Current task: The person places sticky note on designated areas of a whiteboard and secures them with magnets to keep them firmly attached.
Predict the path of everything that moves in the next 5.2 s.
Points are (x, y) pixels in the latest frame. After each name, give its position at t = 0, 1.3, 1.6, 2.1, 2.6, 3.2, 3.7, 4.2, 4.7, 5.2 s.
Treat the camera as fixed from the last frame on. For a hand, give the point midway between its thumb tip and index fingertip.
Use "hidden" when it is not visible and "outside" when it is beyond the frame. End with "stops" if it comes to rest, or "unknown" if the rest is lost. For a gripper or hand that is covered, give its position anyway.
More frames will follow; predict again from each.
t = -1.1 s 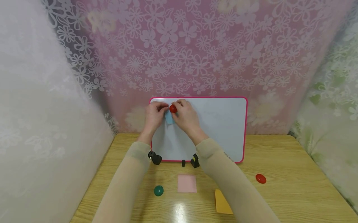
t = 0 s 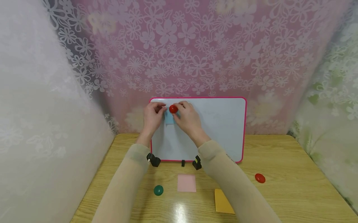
left hand: (170, 107) (169, 113) (169, 115) (169, 121) (171, 131) (169, 143) (166, 150) (162, 156) (157, 159) (152, 161)
right hand: (178, 110) (185, 114) (188, 116) (193, 120) (198, 127) (205, 138) (210, 145) (215, 150) (222, 157) (230, 159)

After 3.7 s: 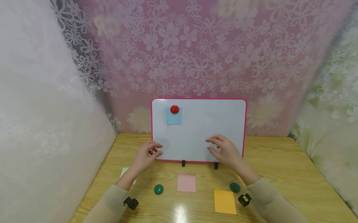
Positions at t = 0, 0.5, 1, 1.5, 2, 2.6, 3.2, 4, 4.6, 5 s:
left hand: (167, 150) (163, 155) (157, 159) (153, 161) (146, 163) (137, 167) (134, 170) stops
right hand: (210, 145) (215, 151) (222, 157) (230, 160) (239, 166) (251, 175) (257, 179) (259, 179) stops

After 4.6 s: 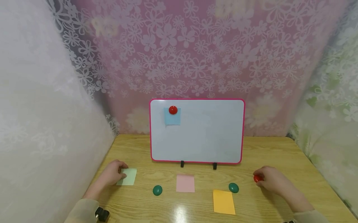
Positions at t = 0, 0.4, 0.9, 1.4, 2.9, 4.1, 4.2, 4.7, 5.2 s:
light green sticky note: (128, 177) (127, 177) (127, 178) (127, 177) (131, 176) (134, 173) (134, 173) (137, 171) (138, 171)
left hand: (131, 172) (131, 170) (131, 170) (131, 171) (131, 169) (133, 166) (133, 166) (135, 164) (136, 163)

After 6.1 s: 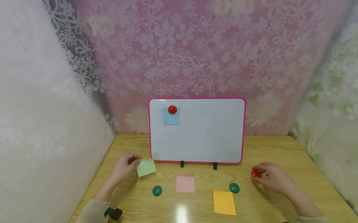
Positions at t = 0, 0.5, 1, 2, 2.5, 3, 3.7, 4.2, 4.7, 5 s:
light green sticky note: (146, 167) (151, 165) (155, 163) (171, 155) (184, 149) (191, 146) (199, 136) (200, 131) (201, 128) (202, 125)
round red magnet: (256, 174) (254, 168) (251, 165) (240, 160) (233, 153) (230, 147) (220, 136) (216, 130) (213, 126) (212, 123)
left hand: (145, 159) (149, 157) (154, 156) (171, 148) (183, 141) (191, 137) (199, 128) (200, 123) (202, 120) (202, 116)
right hand: (254, 174) (252, 169) (250, 166) (241, 160) (233, 154) (230, 149) (221, 138) (217, 132) (214, 127) (213, 124)

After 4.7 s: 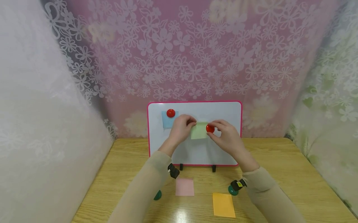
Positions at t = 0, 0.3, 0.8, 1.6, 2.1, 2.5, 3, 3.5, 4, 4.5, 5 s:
light green sticky note: (199, 131) (200, 127) (200, 124) stops
round red magnet: (210, 128) (209, 125) (208, 122) (206, 116) (205, 115) stops
left hand: (200, 123) (200, 119) (200, 116) (201, 114) (202, 114) (202, 112) (202, 112) (202, 112) (200, 112) (199, 114) (197, 119)
right hand: (212, 130) (210, 127) (209, 122) (208, 117) (207, 115) (206, 114) (206, 113) (206, 113) (206, 113) (209, 115) (211, 122)

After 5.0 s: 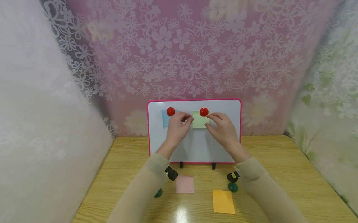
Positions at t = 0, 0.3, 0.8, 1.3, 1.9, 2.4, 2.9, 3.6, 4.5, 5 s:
left hand: (196, 118) (192, 124) (190, 135) (190, 145) (187, 159) (183, 167) (182, 173) (180, 175) stops
right hand: (210, 120) (213, 126) (217, 132) (219, 140) (221, 156) (224, 169) (230, 177) (231, 186) stops

